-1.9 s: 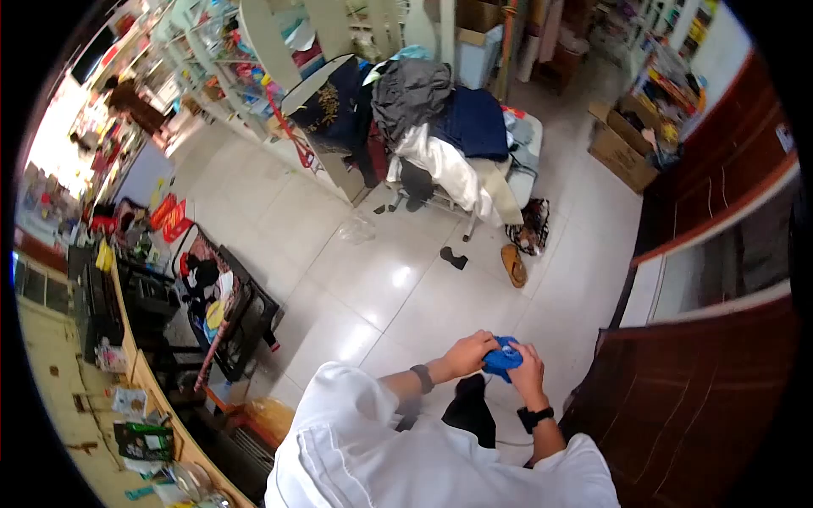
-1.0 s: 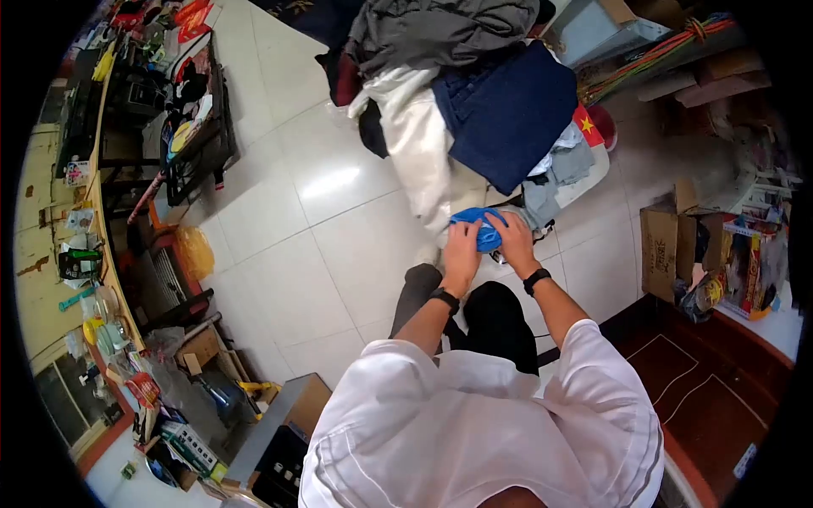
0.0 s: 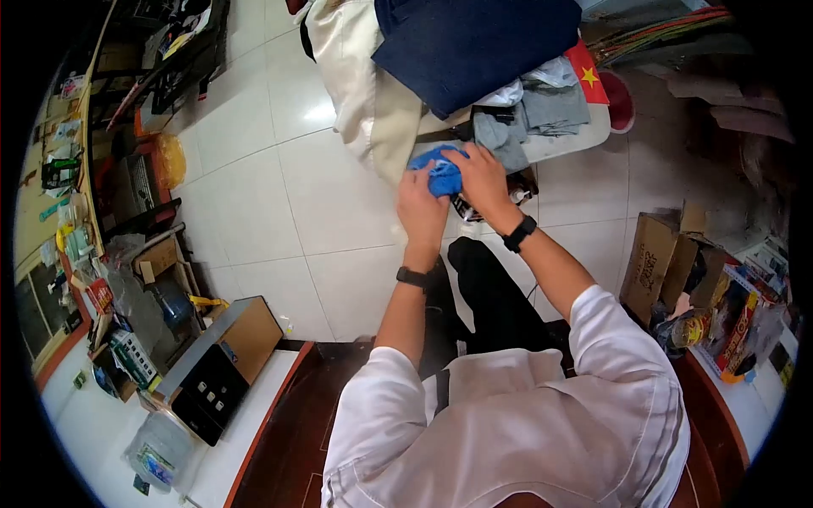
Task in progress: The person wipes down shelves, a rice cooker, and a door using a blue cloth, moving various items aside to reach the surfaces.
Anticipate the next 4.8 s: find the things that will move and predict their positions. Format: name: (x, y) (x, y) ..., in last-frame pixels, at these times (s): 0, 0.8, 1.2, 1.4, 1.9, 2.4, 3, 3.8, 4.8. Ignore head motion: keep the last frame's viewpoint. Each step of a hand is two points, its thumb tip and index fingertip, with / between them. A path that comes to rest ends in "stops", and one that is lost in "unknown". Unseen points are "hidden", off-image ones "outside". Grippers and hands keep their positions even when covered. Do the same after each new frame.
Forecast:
blue cloth: (441, 170) (417, 185) (446, 158) (408, 201) (597, 110) (596, 102) (586, 129) (596, 135) hidden
left hand: (436, 192)/(431, 162) (411, 208)/(407, 177) (431, 178)/(436, 146) (398, 217)/(400, 193) (581, 130)/(593, 102) (582, 117)/(590, 82) (572, 146)/(577, 115) (585, 152)/(585, 130) unknown
right hand: (461, 170)/(448, 152) (437, 184)/(420, 165) (465, 164)/(454, 143) (426, 209)/(416, 186) (608, 120)/(602, 98) (604, 100)/(598, 84) (596, 124)/(589, 109) (609, 137)/(605, 125) unknown

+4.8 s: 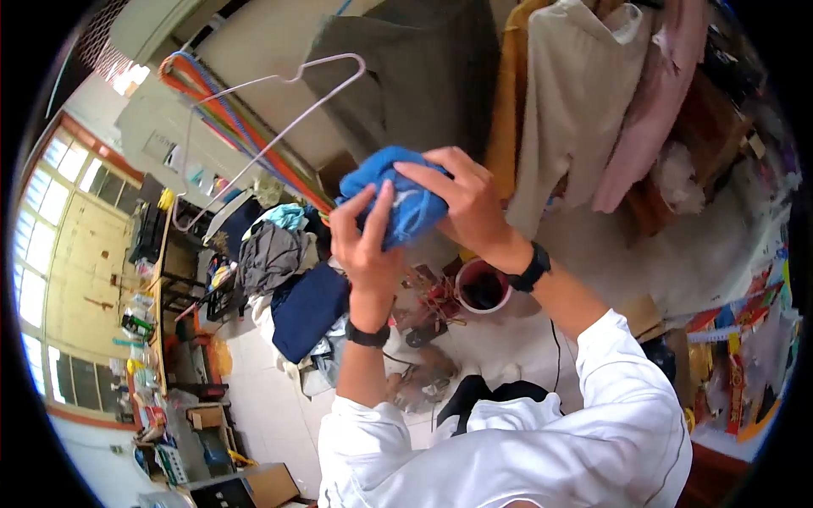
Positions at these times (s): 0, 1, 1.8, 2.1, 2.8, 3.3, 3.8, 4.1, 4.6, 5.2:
blue cloth: (396, 194) (274, 185) (318, 201) (393, 271) (604, 253) (668, 205) (728, 237) (739, 247) (741, 277) (727, 308)
left hand: (384, 219)/(388, 183) (280, 192)/(262, 176) (317, 212)/(313, 191) (389, 277)/(390, 257) (594, 255)/(603, 245) (661, 204)/(671, 201) (722, 232)/(731, 232) (735, 239)/(741, 243) (740, 271)/(744, 276) (727, 302)/(729, 307)
right hand: (420, 195)/(403, 163) (284, 183)/(268, 164) (332, 202)/(319, 180) (409, 268)/(398, 253) (607, 260)/(611, 245) (669, 215)/(674, 205) (727, 242)/(732, 240) (737, 250)/(741, 251) (737, 280)/(743, 281) (720, 309)/(726, 312)

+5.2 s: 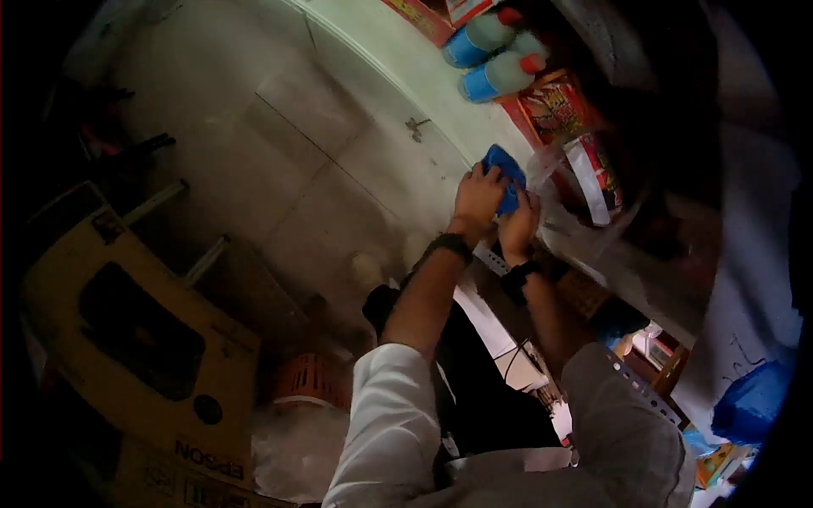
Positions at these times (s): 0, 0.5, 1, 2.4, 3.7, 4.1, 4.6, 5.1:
blue cloth: (504, 178) (532, 179) (520, 178) hidden hidden hidden hidden hidden
left hand: (495, 190)/(506, 177) (527, 181)/(530, 177) (514, 177)/(515, 172) unknown
right hand: (505, 209)/(513, 179) (524, 191)/(534, 179) (515, 191)/(522, 176) unknown

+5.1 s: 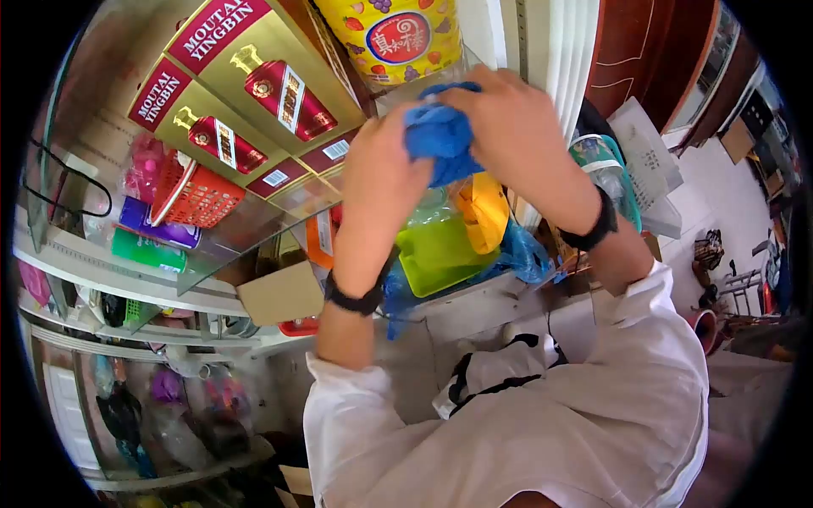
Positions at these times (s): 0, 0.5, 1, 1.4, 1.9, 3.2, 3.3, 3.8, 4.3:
blue cloth: (441, 133) (449, 127) (289, 262) (208, 249) (206, 278) (226, 266) (230, 263) (242, 351) (263, 367)
left hand: (420, 153)/(421, 106) (422, 138)/(420, 99) (275, 283)/(261, 250) (202, 260)/(189, 240) (196, 284)/(185, 263) (202, 258)/(197, 240) (204, 253)/(200, 243) (233, 355)/(228, 338) (254, 369)/(251, 355)
right hand: (475, 121)/(449, 98) (479, 108)/(447, 88) (332, 249)/(265, 235) (218, 233)/(199, 227) (214, 264)/(196, 254) (224, 242)/(207, 234) (239, 248)/(220, 232) (263, 351)/(241, 336) (274, 368)/(262, 353)

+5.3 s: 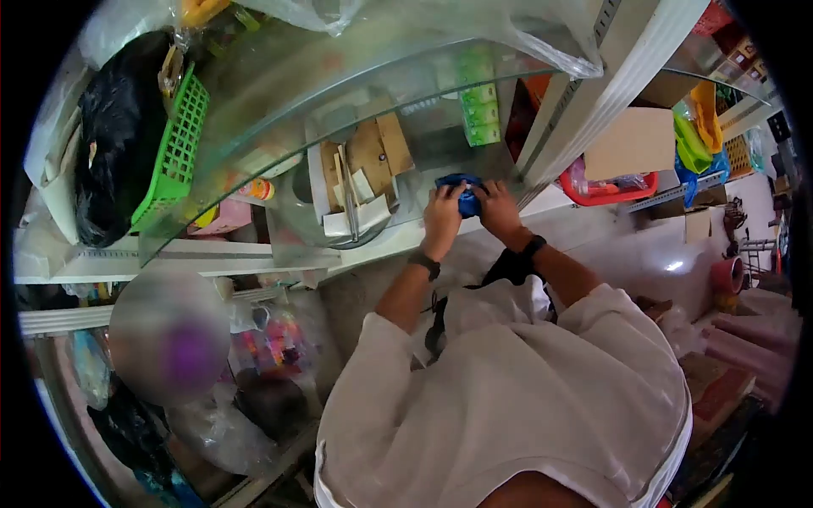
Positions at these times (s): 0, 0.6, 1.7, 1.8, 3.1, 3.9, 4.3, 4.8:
blue cloth: (462, 196) (477, 176) (432, 137) (430, 141) (453, 180) (420, 199) (474, 185) (447, 175)
left hand: (454, 208)/(463, 182) (465, 191)/(474, 167) (430, 135)/(423, 128) (426, 143)/(421, 135) (444, 188)/(447, 166) (416, 215)/(411, 199) (463, 197)/(466, 174) (441, 185)/(439, 171)
right hand: (480, 206)/(475, 188) (494, 185)/(488, 167) (430, 125)/(428, 121) (432, 131)/(430, 127) (468, 175)/(459, 166) (430, 192)/(422, 185) (489, 186)/(482, 173) (458, 170)/(451, 162)

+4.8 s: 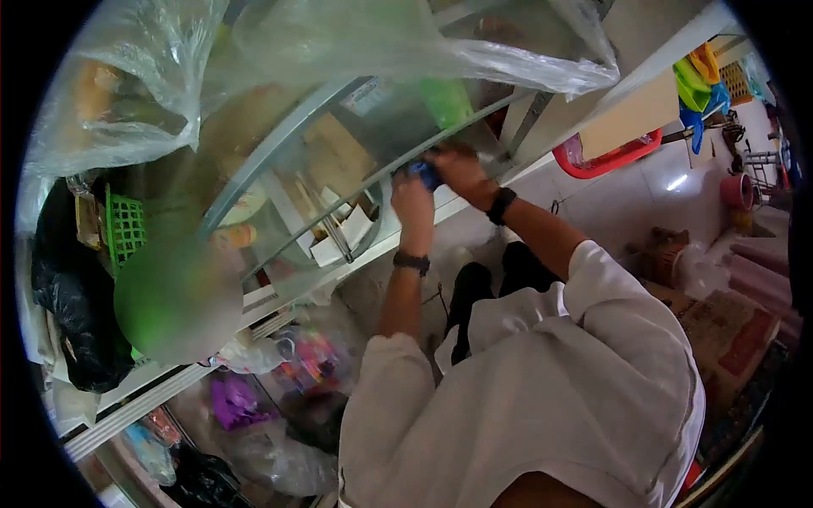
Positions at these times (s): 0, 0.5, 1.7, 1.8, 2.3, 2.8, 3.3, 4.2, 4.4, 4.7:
blue cloth: (426, 173) (422, 208) (476, 197) (475, 232) (298, 306) (315, 267) (284, 283) (279, 271) (275, 260) (294, 289)
left hand: (421, 185)/(416, 171) (420, 221)/(412, 207) (467, 209)/(461, 195) (462, 244)/(459, 233) (298, 318)/(285, 306) (312, 278)/(305, 264) (281, 290)/(275, 282) (277, 280)/(269, 272) (270, 274)/(265, 263) (290, 300)/(279, 285)
right hand: (436, 164)/(426, 157) (434, 198)/(422, 192) (485, 201)/(476, 181) (481, 236)/(475, 214) (312, 303)/(294, 294) (325, 266)/(312, 255) (292, 278)/(275, 276) (283, 261)/(269, 260) (284, 250)/(271, 248) (303, 279)/(291, 277)

